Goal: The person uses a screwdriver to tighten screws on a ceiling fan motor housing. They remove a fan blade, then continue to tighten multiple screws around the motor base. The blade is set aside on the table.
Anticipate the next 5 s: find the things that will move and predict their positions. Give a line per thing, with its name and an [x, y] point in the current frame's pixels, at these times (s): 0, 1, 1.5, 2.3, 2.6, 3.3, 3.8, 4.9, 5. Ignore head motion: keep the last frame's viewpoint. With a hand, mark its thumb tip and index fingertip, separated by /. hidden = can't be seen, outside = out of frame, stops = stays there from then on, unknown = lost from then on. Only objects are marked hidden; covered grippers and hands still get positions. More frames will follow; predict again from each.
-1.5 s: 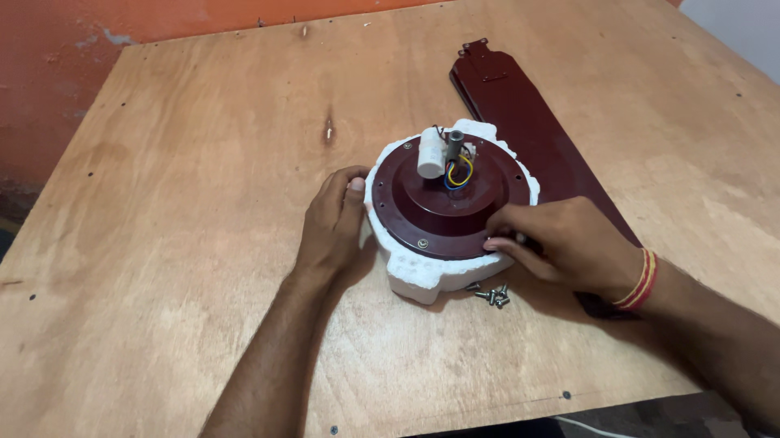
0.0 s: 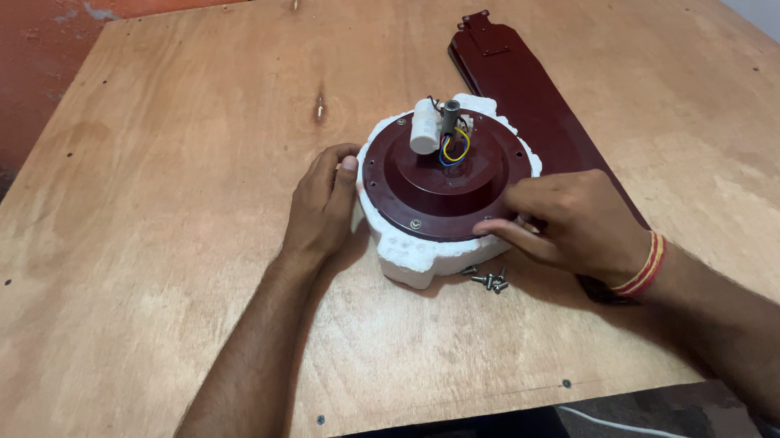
green-handled screwdriver: [529, 224] [528, 224] [536, 230] [549, 247] [555, 255] [564, 193] [561, 202] [551, 195] [551, 196]
left hand: [350, 158]/[359, 151] [351, 156]/[358, 150] [353, 156]/[358, 151] [505, 321]/[495, 326] outside/[608, 437] outside [359, 152]/[349, 149] [357, 152]/[368, 143] [357, 152]/[367, 143]
right hand: [486, 230]/[502, 218] [485, 229]/[506, 216] [491, 247]/[497, 227] [519, 308]/[509, 292] [517, 288]/[495, 271] [518, 214]/[505, 196] [521, 216]/[500, 201] [507, 220]/[529, 192] [513, 210]/[508, 184]

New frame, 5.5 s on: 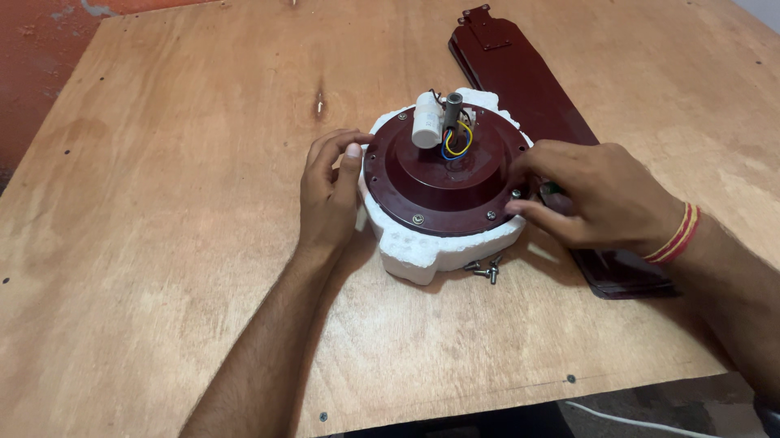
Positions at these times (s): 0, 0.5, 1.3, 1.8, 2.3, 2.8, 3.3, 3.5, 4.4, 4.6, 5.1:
right hand: [512, 211]/[515, 182] [515, 210]/[508, 179] [507, 210]/[529, 193] [517, 208]/[507, 183] [513, 210]/[509, 194] [517, 203]/[529, 180] [516, 206]/[511, 193] [521, 206]/[514, 185] [524, 205]/[514, 183] [519, 204]/[538, 191] [517, 208]/[507, 189]

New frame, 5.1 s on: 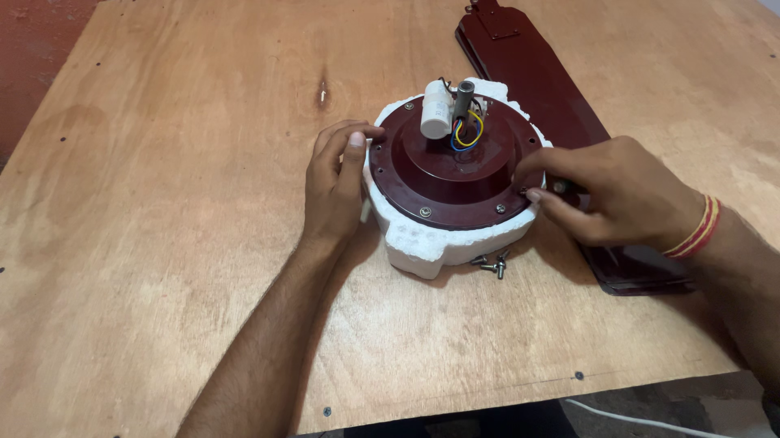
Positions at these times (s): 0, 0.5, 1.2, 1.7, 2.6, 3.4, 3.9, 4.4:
green-handled screwdriver: [563, 187] [560, 182] hidden hidden [521, 82] [527, 89] [523, 96] [523, 112]
left hand: [357, 136]/[377, 135] [357, 136]/[379, 135] [356, 137]/[377, 137] [357, 136]/[379, 137] [386, 152]/[384, 119] [382, 151]/[383, 119] [373, 143]/[390, 118] [369, 134]/[388, 114]
right hand: [528, 201]/[518, 181] [520, 197]/[528, 175] [511, 290]/[504, 278] [516, 280]/[494, 270] [499, 96]/[491, 85] [513, 89]/[498, 84] [517, 96]/[501, 87] [525, 114]/[508, 99]

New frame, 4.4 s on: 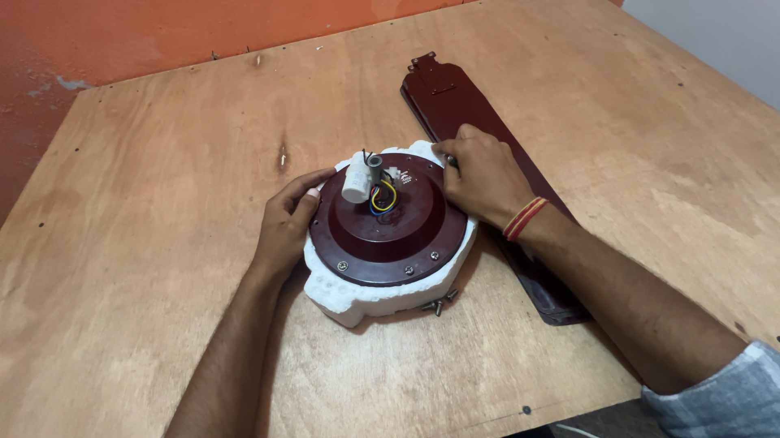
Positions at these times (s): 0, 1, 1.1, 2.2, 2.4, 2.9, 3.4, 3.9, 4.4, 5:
left hand: [315, 195]/[332, 175] [299, 192]/[317, 184] [299, 192]/[316, 183] [298, 190]/[317, 184] [297, 190]/[317, 183] [297, 191]/[316, 185] [296, 192]/[318, 186] [294, 197]/[323, 184] [293, 198]/[328, 192] [292, 198]/[329, 191]
right hand: [452, 163]/[437, 150] [433, 165]/[424, 158] [432, 165]/[424, 158] [427, 164]/[426, 147] [425, 166]/[444, 161] [430, 162]/[423, 142] [426, 168]/[426, 157] [430, 156]/[446, 152] [428, 158]/[444, 158] [429, 161]/[453, 160]

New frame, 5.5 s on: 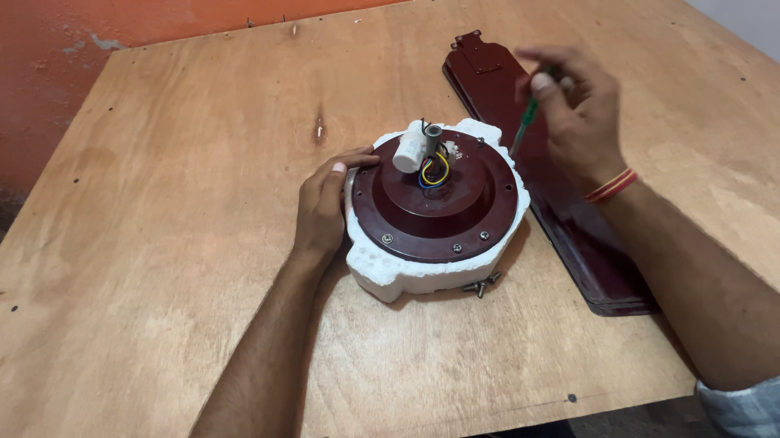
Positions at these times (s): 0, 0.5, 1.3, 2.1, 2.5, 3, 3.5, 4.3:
green-handled screwdriver: [530, 112] [512, 101] [502, 106] [483, 117] [519, 92] [520, 105] [523, 103] [509, 106]
right hand: [531, 75]/[521, 56] [528, 77]/[527, 55] [509, 88]/[510, 70] [502, 99]/[492, 102] [550, 52]/[543, 50] [540, 70]/[539, 72] [544, 68]/[541, 67] [510, 83]/[518, 59]

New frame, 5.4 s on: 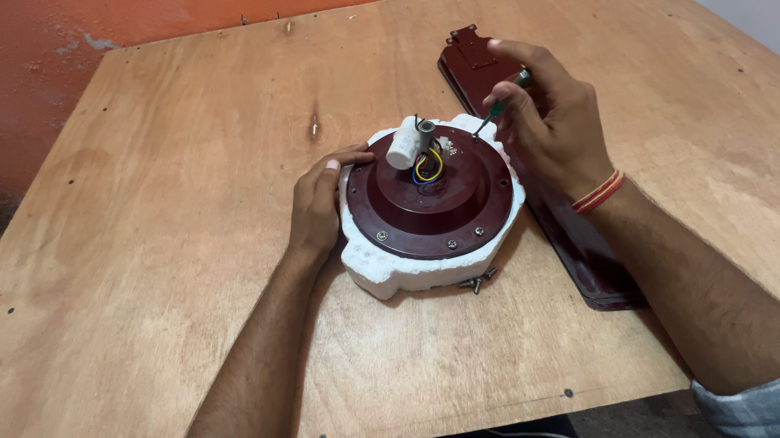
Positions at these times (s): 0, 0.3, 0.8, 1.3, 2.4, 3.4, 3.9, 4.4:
right hand: [500, 85]/[496, 50] [493, 83]/[491, 55] [496, 84]/[492, 56] [495, 91]/[496, 82] [513, 81]/[504, 56] [495, 92]/[494, 64] [496, 90]/[493, 68] [505, 87]/[495, 57]

